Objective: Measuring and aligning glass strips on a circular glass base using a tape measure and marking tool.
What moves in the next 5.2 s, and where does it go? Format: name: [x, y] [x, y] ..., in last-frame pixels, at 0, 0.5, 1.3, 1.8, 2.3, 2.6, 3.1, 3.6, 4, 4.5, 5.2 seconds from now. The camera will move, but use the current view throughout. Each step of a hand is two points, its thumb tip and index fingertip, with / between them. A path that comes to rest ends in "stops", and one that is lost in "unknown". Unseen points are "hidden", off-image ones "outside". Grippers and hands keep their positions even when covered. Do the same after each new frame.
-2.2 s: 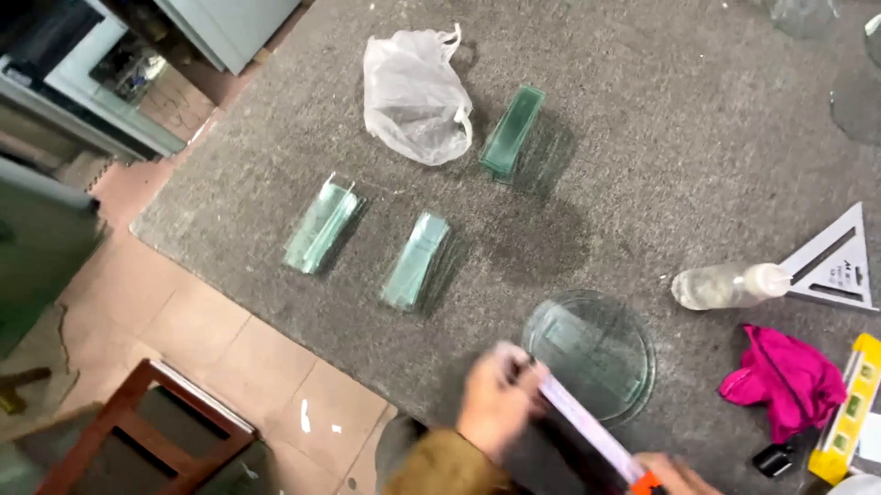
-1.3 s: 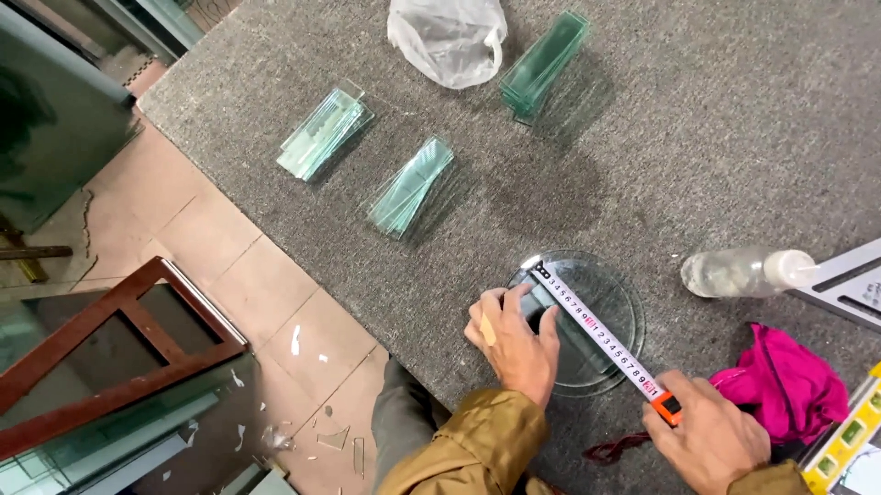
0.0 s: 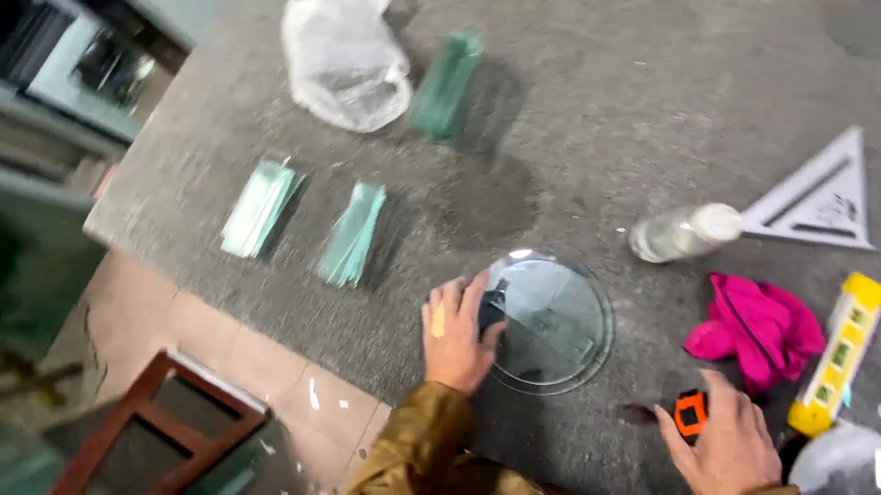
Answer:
orange and black tape measure: [692, 414] [690, 445] stops
left hand: [504, 324]/[486, 275] [497, 319]/[510, 284] [496, 316]/[506, 290] [497, 319]/[505, 292] [495, 314]/[505, 288] [494, 314]/[506, 288] [493, 326]/[503, 274] [502, 315]/[482, 264] [504, 313]/[489, 272] [505, 315]/[493, 278] [491, 306]/[488, 272]
right hand: [659, 416]/[703, 372] [563, 372]/[588, 341] [566, 365]/[585, 344] [564, 363]/[585, 343] [571, 362]/[577, 364] [574, 361]/[575, 365] [577, 368]/[576, 363] [570, 365]/[575, 360] [565, 366]/[570, 367] [566, 365]/[571, 369] [583, 385]/[590, 368]

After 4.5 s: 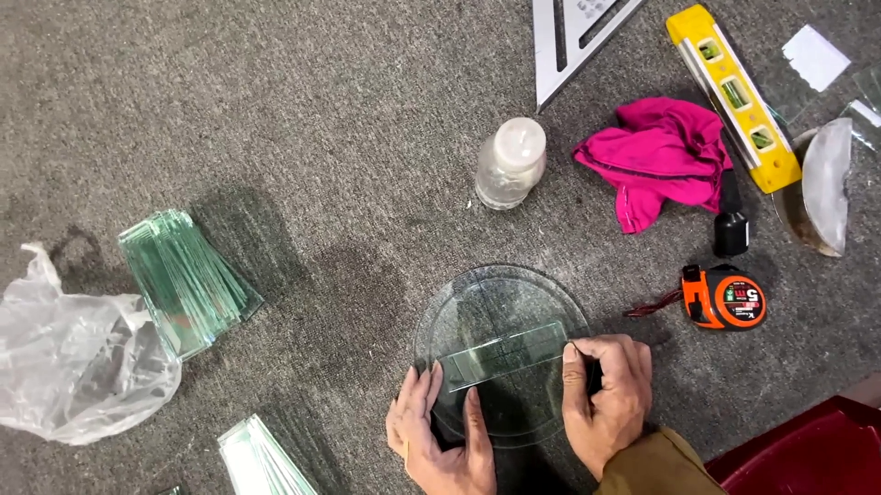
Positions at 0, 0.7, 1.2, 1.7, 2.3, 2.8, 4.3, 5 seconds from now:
left hand: [474, 388]/[426, 371] [451, 407]/[415, 376] [426, 394]/[430, 371] [441, 392]/[433, 371] [440, 395]/[416, 368] [469, 402]/[446, 346] [470, 388]/[452, 350] [473, 387]/[454, 352]
right hand: [568, 353]/[576, 350] [599, 351]/[587, 328] [585, 336]/[584, 333] [572, 341]/[567, 336] [585, 345]/[571, 347] [585, 372]/[568, 325] [575, 357]/[561, 320] [577, 357]/[563, 320]

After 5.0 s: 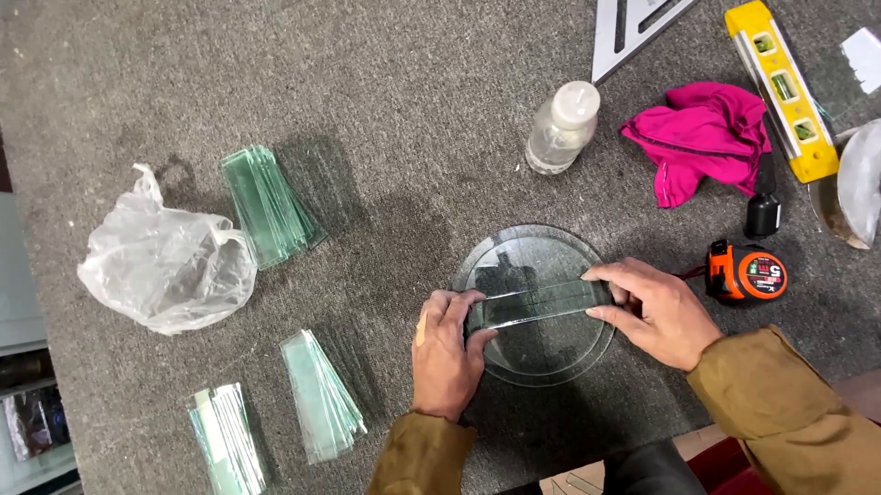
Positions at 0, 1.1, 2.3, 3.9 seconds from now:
left hand: [494, 331]/[481, 298] [494, 388]/[438, 338] [640, 400]/[566, 395] [519, 314]/[450, 314]
right hand: [592, 313]/[584, 279] [641, 319]/[637, 302] [757, 337]/[741, 325] [587, 302]/[583, 268]

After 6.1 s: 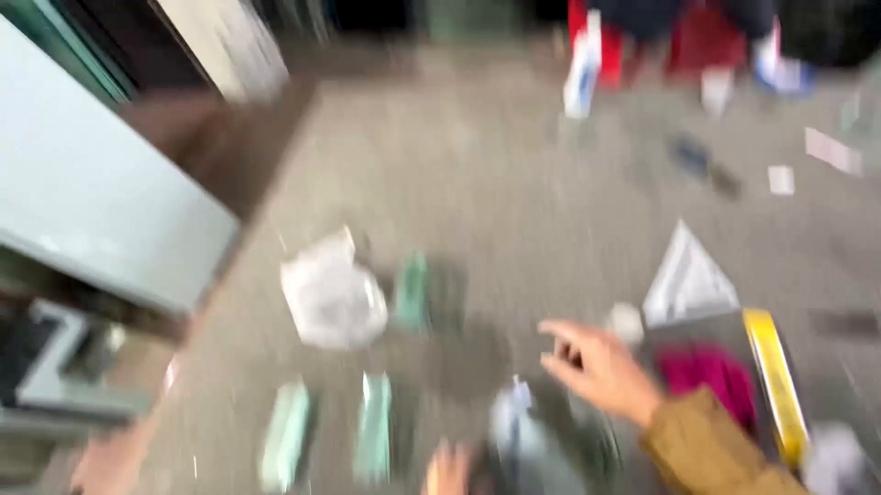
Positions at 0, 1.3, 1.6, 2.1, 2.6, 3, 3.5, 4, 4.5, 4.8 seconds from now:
left hand: [480, 473]/[464, 434] [509, 472]/[509, 439] [510, 482]/[499, 429] [497, 442]/[500, 431] [528, 492]/[489, 421] [532, 482]/[514, 433] [527, 474]/[518, 444] stops
right hand: [544, 356]/[536, 332] outside/[598, 469] outside/[612, 466] outside/[610, 470] outside/[616, 484] outside/[606, 469] outside/[601, 470] stops

